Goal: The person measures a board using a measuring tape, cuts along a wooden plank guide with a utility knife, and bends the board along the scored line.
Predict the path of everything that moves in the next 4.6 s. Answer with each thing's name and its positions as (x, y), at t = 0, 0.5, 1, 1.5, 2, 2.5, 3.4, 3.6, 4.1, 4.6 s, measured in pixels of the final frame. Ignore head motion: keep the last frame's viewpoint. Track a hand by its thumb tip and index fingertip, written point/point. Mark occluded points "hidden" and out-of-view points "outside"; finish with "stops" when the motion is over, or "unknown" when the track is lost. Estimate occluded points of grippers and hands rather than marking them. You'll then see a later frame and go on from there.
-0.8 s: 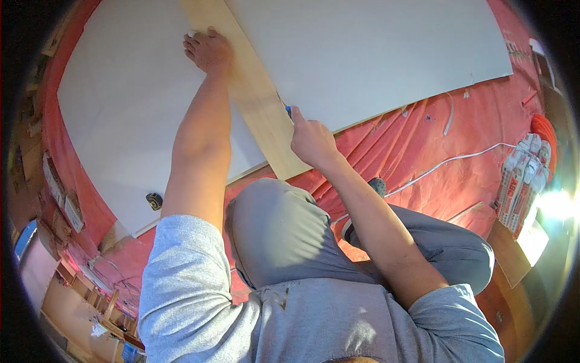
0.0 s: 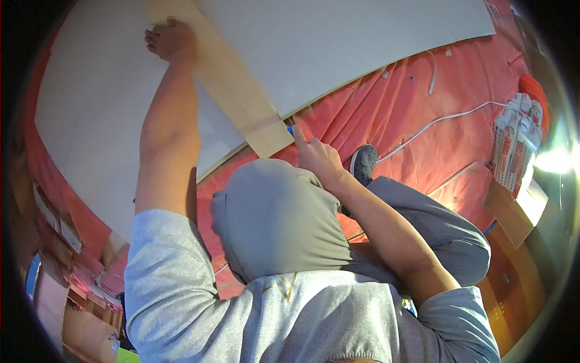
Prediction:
blue utility knife: (292, 131) (303, 137) (407, 96) (425, 128) (406, 84) (416, 81) (374, 78) (321, 71) (163, 92) (145, 109)
left hand: (170, 19)/(151, 27) (171, 19)/(154, 27) (173, 20)/(152, 28) (191, 102)/(167, 96) (208, 121)/(176, 102) (206, 121)/(175, 103) (210, 116)/(179, 99) (211, 119)/(180, 103) stops
right hand: (304, 156)/(300, 126) (311, 162)/(312, 133) (409, 108)/(419, 110) (430, 126)/(423, 139) (409, 81)/(404, 95) (417, 88)/(416, 72) (366, 78)/(356, 52) (318, 73)/(304, 59) (161, 96)/(157, 92) (204, 55)/(210, 50)

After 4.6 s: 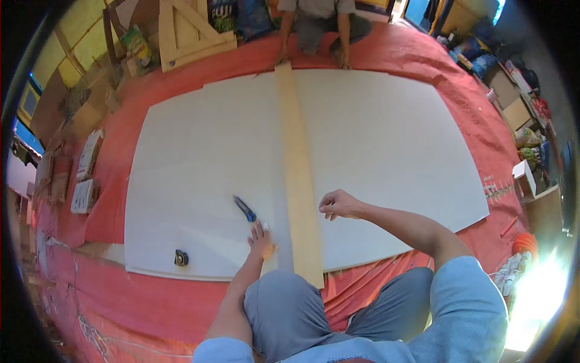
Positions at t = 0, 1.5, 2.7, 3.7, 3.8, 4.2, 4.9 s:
long wooden plank: (298, 168) (298, 168) (298, 168) (316, 171) (329, 178) (345, 189) (359, 229)
right hand: (320, 210)/(321, 209) (360, 265)/(357, 268) (312, 292)/(312, 298) (342, 251)/(342, 252) (358, 243)/(360, 250) (382, 264)/(382, 274) (396, 342)/(398, 345)

